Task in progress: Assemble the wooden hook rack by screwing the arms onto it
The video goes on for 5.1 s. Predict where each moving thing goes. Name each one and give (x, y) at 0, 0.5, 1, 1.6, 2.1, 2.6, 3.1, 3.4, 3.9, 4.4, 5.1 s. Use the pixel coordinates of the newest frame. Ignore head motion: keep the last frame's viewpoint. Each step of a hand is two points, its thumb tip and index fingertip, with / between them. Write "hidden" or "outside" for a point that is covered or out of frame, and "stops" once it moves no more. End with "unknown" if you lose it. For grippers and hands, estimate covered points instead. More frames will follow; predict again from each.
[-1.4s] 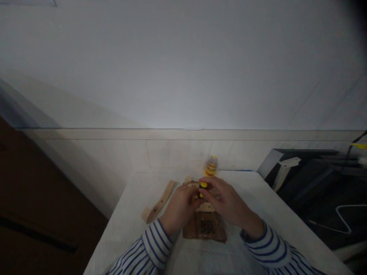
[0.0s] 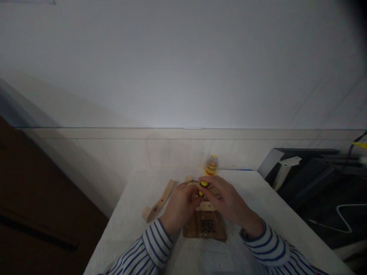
left hand: (202, 197)/(201, 196) (202, 198)/(207, 195) (202, 199)/(207, 194) (201, 199)/(203, 197) (201, 200)/(208, 194) (203, 200)/(207, 191) (202, 201)/(203, 198) (201, 200)/(207, 196) stops

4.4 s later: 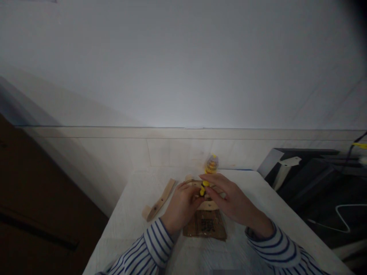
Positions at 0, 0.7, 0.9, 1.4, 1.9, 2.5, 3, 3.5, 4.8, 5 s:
left hand: (204, 199)/(206, 195) (201, 200)/(208, 194) (202, 200)/(209, 194) (208, 205)/(210, 198) (208, 202)/(207, 198) (205, 202)/(203, 201) (204, 204)/(204, 201) (205, 202)/(205, 200) stops
right hand: (207, 188)/(199, 180) (204, 186)/(201, 180) (205, 186)/(202, 182) (207, 189)/(202, 185) (207, 192)/(202, 184) (207, 192)/(200, 185) (206, 195)/(206, 192) (207, 192)/(205, 185) (205, 194)/(203, 190) (205, 193)/(202, 188)

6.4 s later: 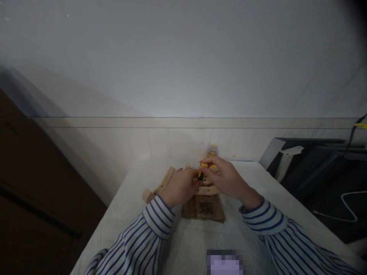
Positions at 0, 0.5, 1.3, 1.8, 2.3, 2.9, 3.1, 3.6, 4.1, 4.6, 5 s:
right hand: (202, 167)/(199, 166) (201, 168)/(195, 159) (202, 169)/(198, 166) (201, 168)/(197, 165) (204, 168)/(194, 166) (202, 169)/(198, 167) (202, 169)/(198, 168) (203, 168)/(194, 161) (202, 169)/(199, 168) (203, 169)/(201, 168) (202, 170)/(198, 166)

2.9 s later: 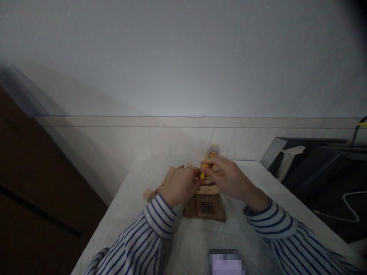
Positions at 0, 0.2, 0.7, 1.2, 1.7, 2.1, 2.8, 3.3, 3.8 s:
right hand: (203, 168)/(200, 166) (203, 168)/(199, 166) (204, 167)/(195, 160) (204, 168)/(200, 167) (204, 167)/(203, 167) (203, 169)/(199, 164) (204, 168)/(195, 164) (204, 168)/(196, 164) (204, 168)/(200, 167)

